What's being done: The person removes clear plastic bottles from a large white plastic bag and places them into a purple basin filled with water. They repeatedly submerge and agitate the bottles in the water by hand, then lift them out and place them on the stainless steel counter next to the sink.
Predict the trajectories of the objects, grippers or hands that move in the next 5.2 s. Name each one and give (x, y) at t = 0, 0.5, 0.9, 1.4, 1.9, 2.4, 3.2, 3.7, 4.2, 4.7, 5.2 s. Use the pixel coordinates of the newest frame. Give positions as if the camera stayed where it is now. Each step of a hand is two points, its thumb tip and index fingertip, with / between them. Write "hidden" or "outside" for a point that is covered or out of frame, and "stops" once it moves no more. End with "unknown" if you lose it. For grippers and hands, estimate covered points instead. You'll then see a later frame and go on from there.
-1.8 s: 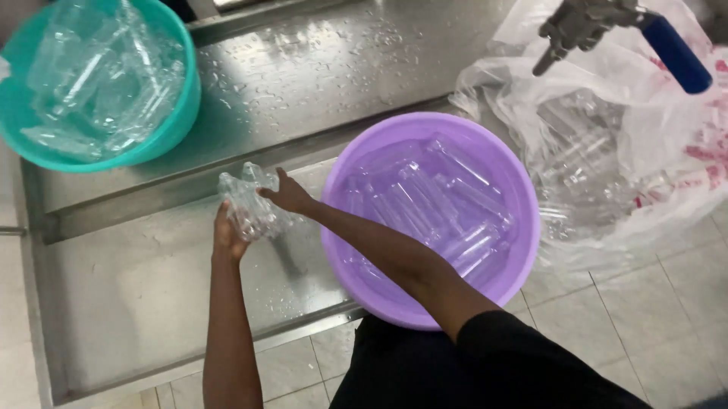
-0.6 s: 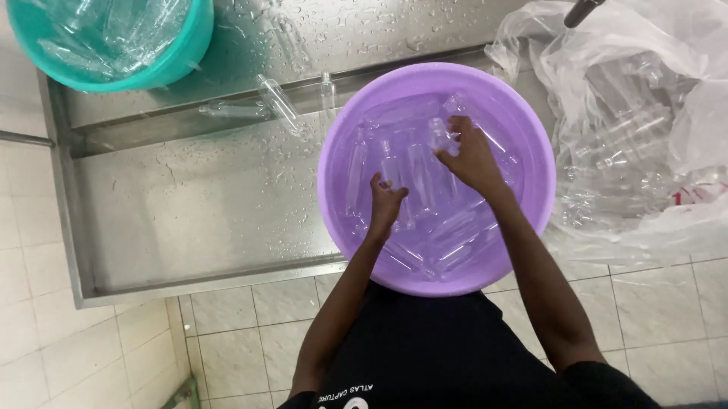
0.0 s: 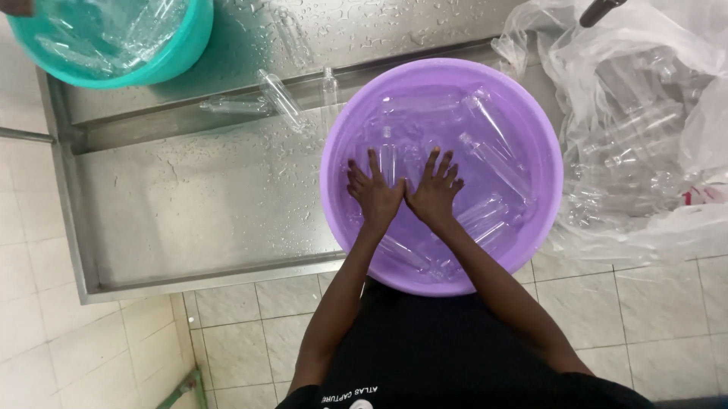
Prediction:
second bunch of clear plastic bottles: (406, 170) (413, 169) (420, 172) (419, 172) (416, 171) (419, 172) (410, 170) (431, 217) (444, 240) (442, 240) (428, 227)
left hand: (405, 181)/(369, 150) (411, 177)/(380, 148) (417, 169)/(390, 152) (417, 167)/(390, 155) (420, 163)/(369, 163) (416, 162)/(388, 150) (395, 179)/(405, 164) (419, 193)/(393, 184) (403, 175)/(414, 155) (420, 214)/(426, 189) (404, 197)/(386, 179)
right hand: (407, 185)/(437, 151) (412, 179)/(426, 137) (419, 165)/(437, 127) (415, 160)/(435, 130) (417, 158)/(432, 130) (414, 159)/(435, 130) (437, 158)/(428, 149) (442, 204)/(459, 176) (453, 180)/(444, 169) (468, 224)/(457, 207) (446, 197)/(441, 210)

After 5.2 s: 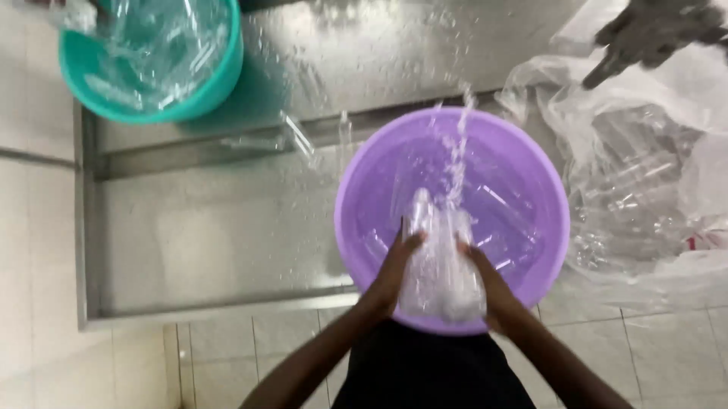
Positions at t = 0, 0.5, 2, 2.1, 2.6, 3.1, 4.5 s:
second bunch of clear plastic bottles: (441, 261) (424, 269) (371, 255) (332, 237) (292, 145) hidden hidden
third bunch of clear plastic bottles: hidden hidden hidden hidden (486, 239) (481, 236) (439, 221)
left hand: (421, 231)/(401, 213) (395, 238)/(388, 229) (289, 229)/(338, 227) (270, 219)/(297, 221) (257, 179)/(263, 162) (478, 295)/(458, 248) (434, 193)/(398, 158)
right hand: (461, 232)/(453, 245) (430, 245)/(432, 254) (438, 222)/(394, 217) (407, 205)/(386, 200) (431, 199)/(435, 181) (490, 237)/(511, 207) (444, 268)/(433, 237)

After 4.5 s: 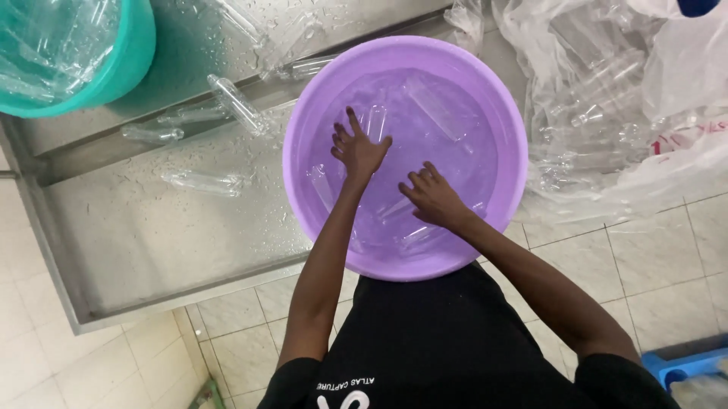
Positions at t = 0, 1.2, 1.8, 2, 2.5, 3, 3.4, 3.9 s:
third bunch of clear plastic bottles: (398, 168) (397, 161) (397, 153) (395, 150) (396, 151) (396, 148) stops
left hand: (392, 139)/(346, 108) (389, 157)/(337, 134) (396, 150)/(346, 140) (398, 147)/(347, 135) stops
right hand: (415, 213)/(398, 185) (407, 181)/(438, 164) (392, 151)/(423, 114) (397, 146)/(418, 112) (397, 149)/(424, 111) stops

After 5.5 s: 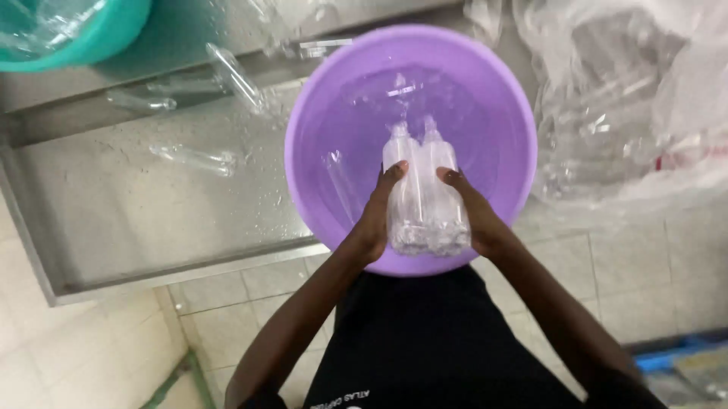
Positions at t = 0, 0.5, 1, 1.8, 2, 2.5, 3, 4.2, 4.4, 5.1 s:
third bunch of clear plastic bottles: (425, 191) (432, 198) (439, 265) (409, 187) (409, 189) (404, 194) (402, 205) (333, 201) (272, 150) (213, 134)
left hand: (407, 227)/(390, 211) (397, 168)/(372, 152) (396, 180)/(381, 156) (377, 187)/(390, 182) (375, 192)/(374, 176) (374, 181)/(365, 155) (327, 177)/(344, 170) (249, 194)/(290, 177) (200, 143)/(236, 138) (310, 166)/(305, 149)
right hand: (435, 224)/(453, 210) (444, 152)/(439, 164) (452, 175)/(430, 174) (429, 182)/(445, 165) (430, 182)/(435, 162) (434, 188)/(427, 187) (442, 189)/(413, 176) (366, 191)/(364, 176) (259, 141)/(299, 112) (492, 183)/(492, 154)

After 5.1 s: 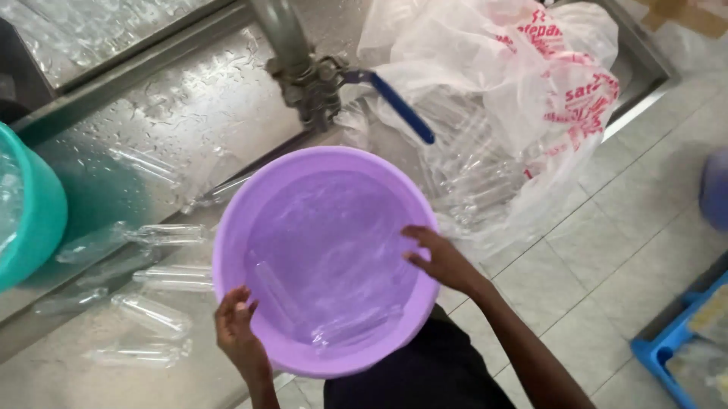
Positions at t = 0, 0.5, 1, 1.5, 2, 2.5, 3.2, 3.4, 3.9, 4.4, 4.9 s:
fourth bunch of clear plastic bottles: hidden hidden hidden (357, 231) (317, 242) stops
left hand: (243, 310)/(235, 296) (384, 323)/(367, 292) (365, 316)/(334, 294) (353, 268)/(319, 260) (316, 254)/(268, 258) (317, 242)/(268, 247) (317, 238)/(273, 247) (318, 239)/(276, 247) (316, 237)/(274, 248) (314, 237)/(271, 251) (312, 240)/(268, 255)
right hand: (411, 257)/(400, 234) (481, 163)/(452, 156) (459, 158)/(441, 132) (369, 235)/(362, 201) (322, 248)/(327, 210) (316, 244)/(324, 209) (321, 234)/(326, 203) (319, 236)/(324, 202) stops

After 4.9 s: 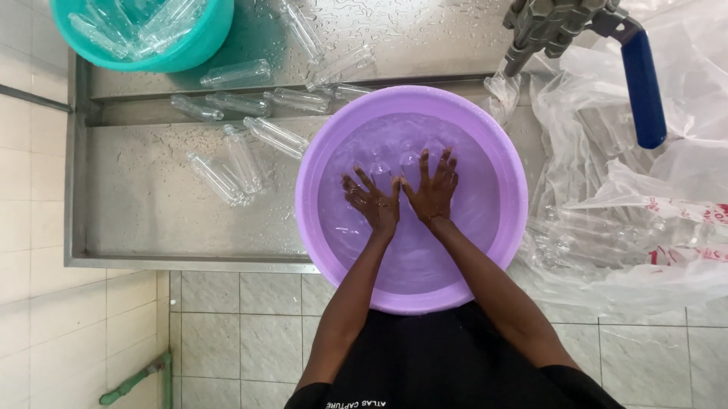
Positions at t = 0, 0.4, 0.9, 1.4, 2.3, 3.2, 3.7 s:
fourth bunch of clear plastic bottles: (402, 178) (401, 178) (400, 179) (400, 180) (404, 225) (416, 270) (412, 258)
left hand: (398, 177)/(354, 166) (397, 179)/(354, 169) (397, 182)/(352, 171) (395, 182)/(354, 168) (382, 200)/(384, 204) (382, 239)/(371, 233) (390, 248)/(391, 231)
right hand: (401, 179)/(425, 150) (398, 180)/(424, 150) (397, 180)/(423, 149) (400, 182)/(420, 151) (412, 201)/(429, 189) (428, 249)/(445, 214) (436, 271)/(428, 241)

